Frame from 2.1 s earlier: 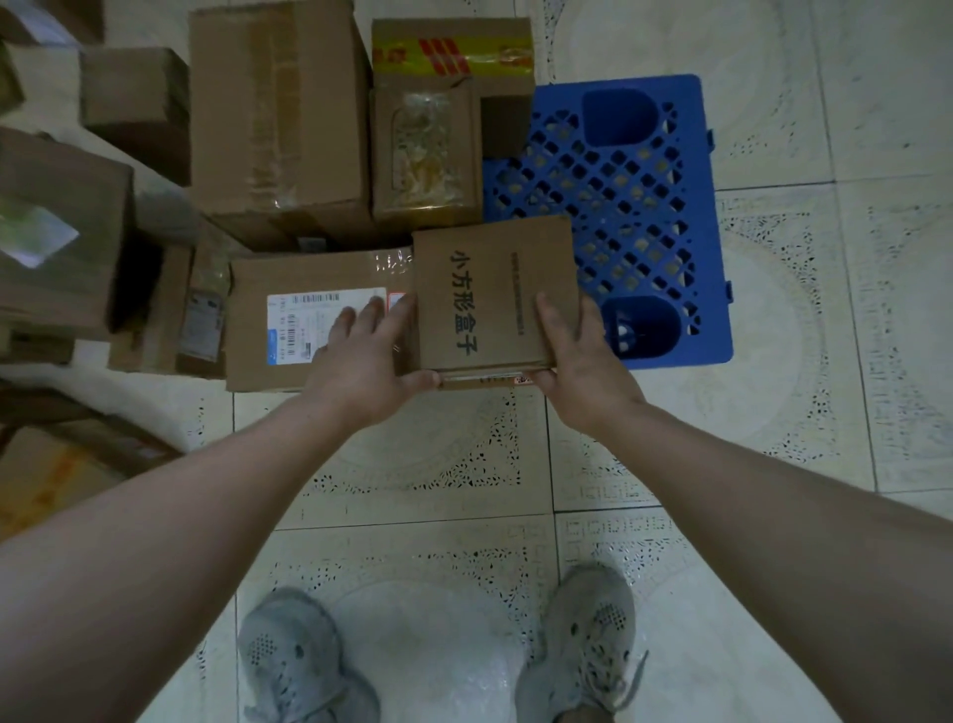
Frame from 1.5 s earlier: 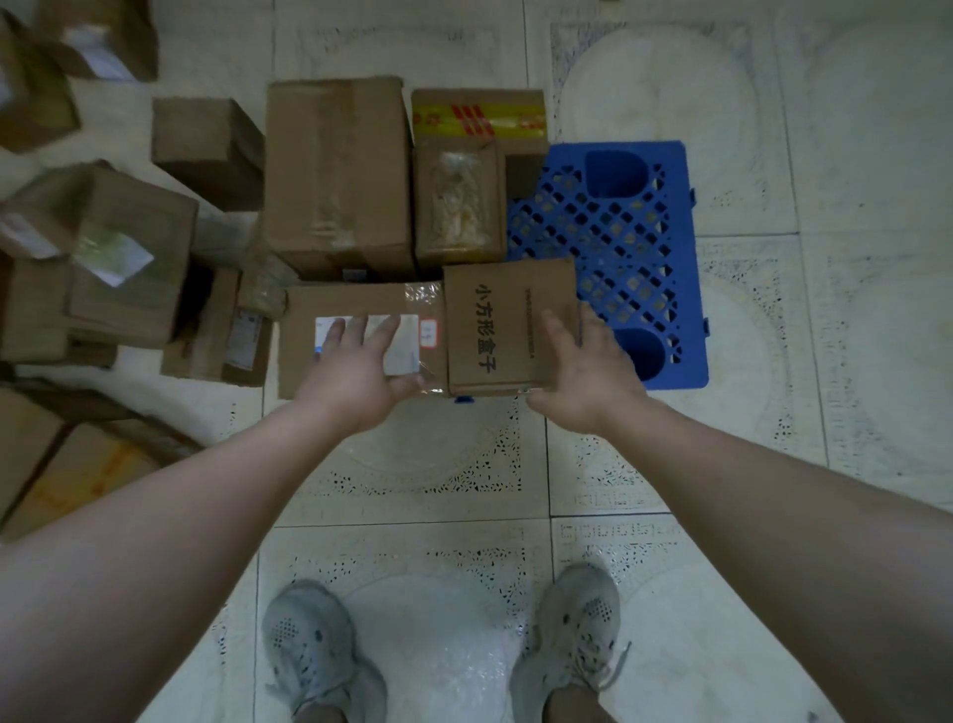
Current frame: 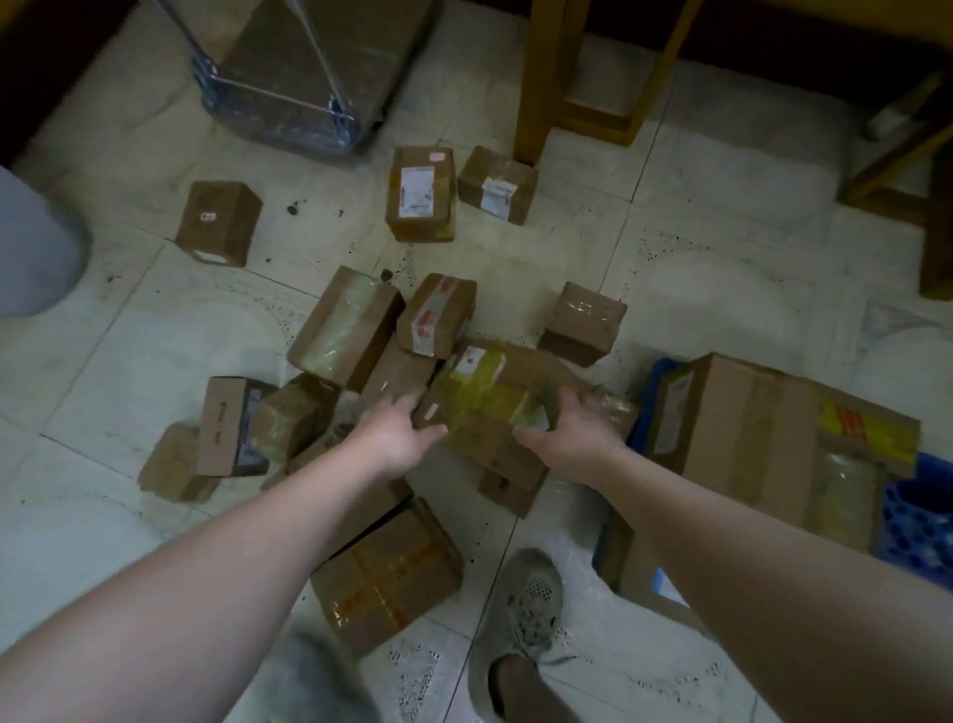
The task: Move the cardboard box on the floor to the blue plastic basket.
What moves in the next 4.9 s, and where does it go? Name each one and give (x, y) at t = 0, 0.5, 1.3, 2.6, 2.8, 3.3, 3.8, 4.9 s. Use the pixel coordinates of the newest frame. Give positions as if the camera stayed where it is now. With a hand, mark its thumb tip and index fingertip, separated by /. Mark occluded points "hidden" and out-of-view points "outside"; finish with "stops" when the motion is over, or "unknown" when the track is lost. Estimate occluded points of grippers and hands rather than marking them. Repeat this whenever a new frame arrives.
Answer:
large cardboard box with crossed yellow tape: (491, 402) (498, 398) (521, 356) hidden hidden hidden outside (932, 551)
left hand: (445, 422)/(414, 384) (497, 417)/(480, 391) (421, 351)/(400, 334) unknown
right hand: (512, 426)/(558, 380) (504, 409)/(569, 393) (621, 383)/(671, 354) unknown

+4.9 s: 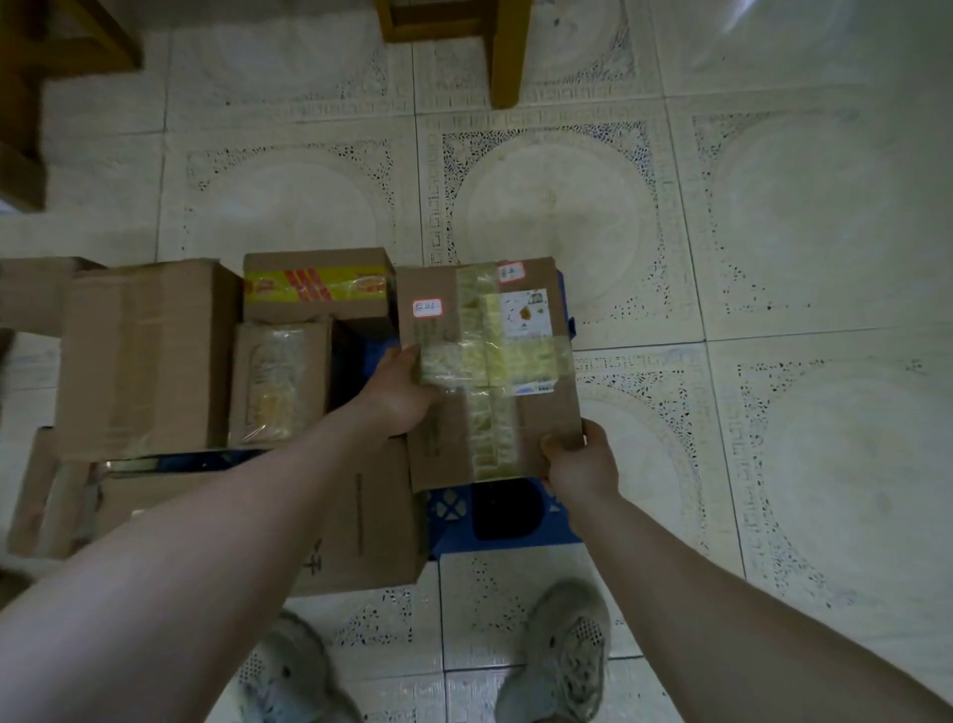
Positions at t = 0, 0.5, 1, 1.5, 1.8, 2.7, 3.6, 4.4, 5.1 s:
large cardboard box with crossed yellow tape: (487, 371) (474, 339) (478, 347) stops
left hand: (454, 381)/(439, 346) (432, 383)/(414, 347) (341, 402)/(304, 339) unknown
right hand: (547, 439)/(560, 423) (533, 408)/(541, 395) (510, 385)/(545, 364) unknown

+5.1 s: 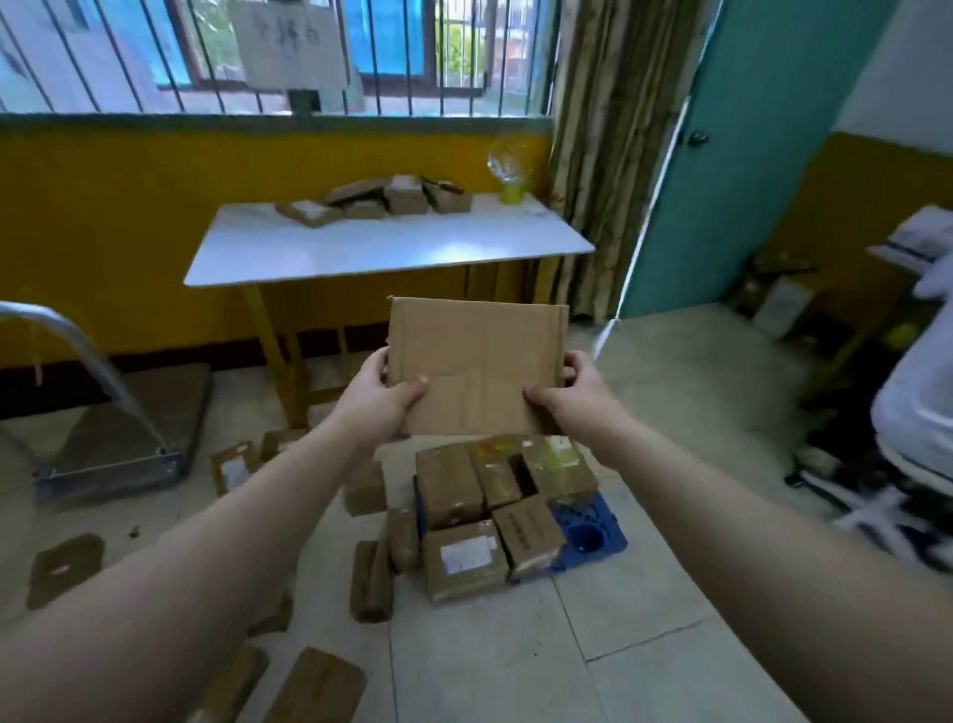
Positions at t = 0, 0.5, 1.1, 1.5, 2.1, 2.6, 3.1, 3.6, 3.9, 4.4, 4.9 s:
plain brown cardboard box: (476, 367) (601, 277) (646, 251) (646, 338) (604, 479) (587, 515) stops
left hand: (425, 371)/(404, 342) (559, 270)/(544, 243) (593, 235)/(590, 224) (605, 328)/(593, 320) (589, 489)/(569, 472) (570, 527)/(550, 511) (563, 491)/(540, 482) (498, 406)/(461, 393) (441, 376)/(387, 364) (213, 504)/(110, 499) outside
right hand: (523, 384)/(547, 356) (651, 293)/(674, 272) (690, 230)/(704, 213) (674, 319)/(681, 312) (627, 469)/(631, 459) (610, 506)/(609, 497) (602, 477)/(608, 472) (569, 374)/(570, 361) (526, 344)/(520, 323) (368, 381)/(357, 345) (150, 476)/(162, 432)

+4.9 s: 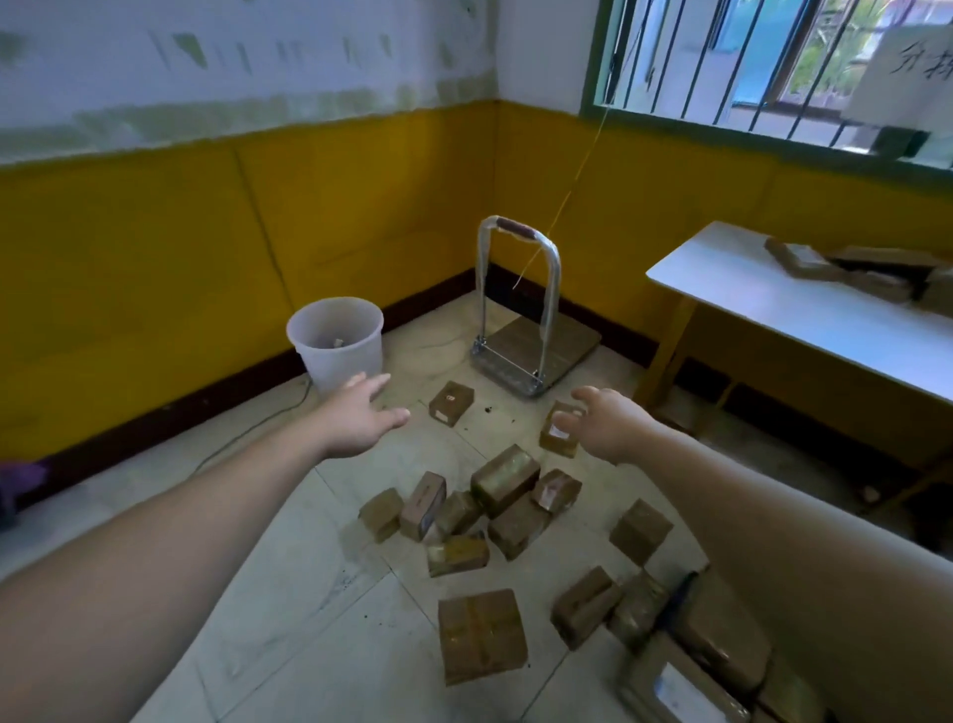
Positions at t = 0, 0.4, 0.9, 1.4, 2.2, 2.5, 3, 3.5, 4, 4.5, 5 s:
cardboard box with red-lettered orange tape: (481, 635) (481, 635) (481, 635) (481, 635) (517, 566) (561, 505) (791, 509) outside outside outside outside
left hand: (411, 404)/(386, 367) (406, 369)/(388, 345) (475, 415)/(477, 400) (484, 550)/(486, 536) (500, 549)/(511, 523) (536, 484)/(552, 456) (746, 469)/(759, 422) outside outside outside outside
right hand: (548, 412)/(570, 387) (517, 370)/(538, 361) (548, 445)/(572, 454) (514, 596)/(536, 611) (520, 575)/(543, 582) (566, 515)/(586, 526) (789, 548)/(842, 557) outside outside outside outside

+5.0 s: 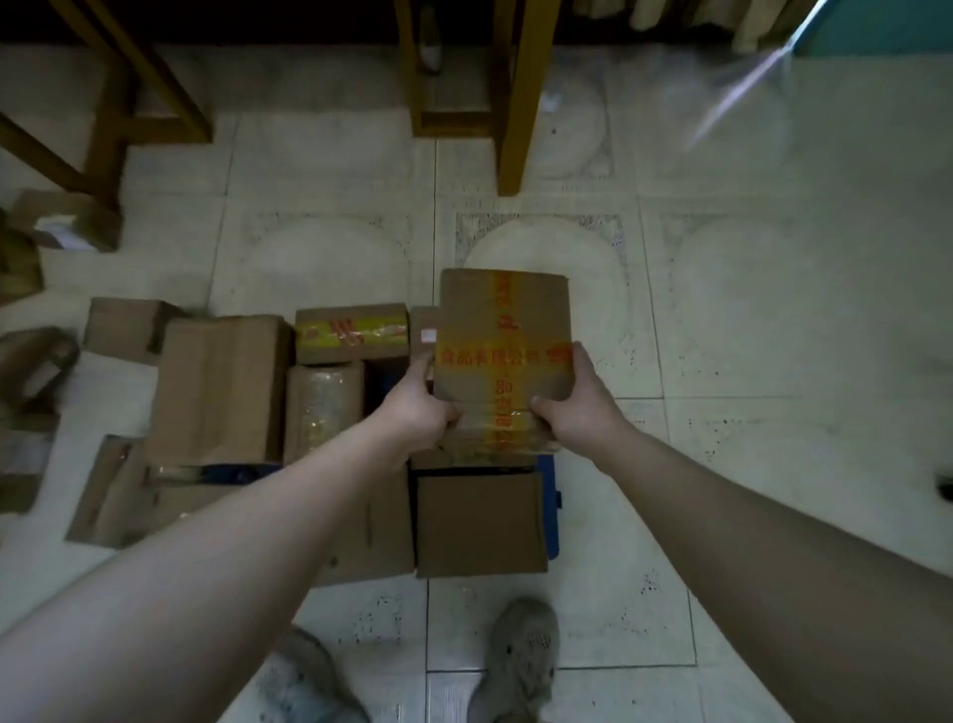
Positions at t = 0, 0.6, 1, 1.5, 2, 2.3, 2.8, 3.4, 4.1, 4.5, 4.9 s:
left hand: (459, 404)/(437, 345) (442, 416)/(415, 359) (174, 463)/(152, 342) unknown
right hand: (531, 395)/(560, 343) (523, 399)/(562, 356) (461, 428)/(532, 368) unknown

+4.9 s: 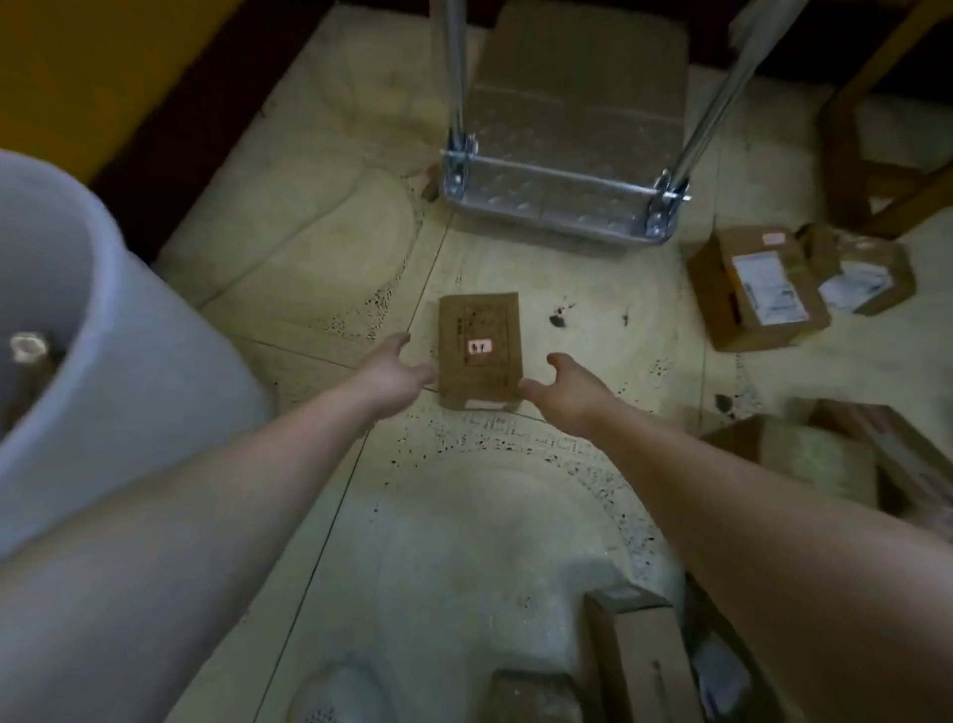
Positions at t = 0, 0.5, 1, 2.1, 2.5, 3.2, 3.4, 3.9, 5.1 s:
small cardboard box with cartoon print and red-edged sticker: (479, 350) (479, 377) (588, 94) hidden hidden hidden hidden hidden outside
left hand: (433, 368)/(404, 330) (468, 378)/(444, 380) outside unknown
right hand: (520, 375)/(553, 352) (491, 389)/(518, 390) outside unknown

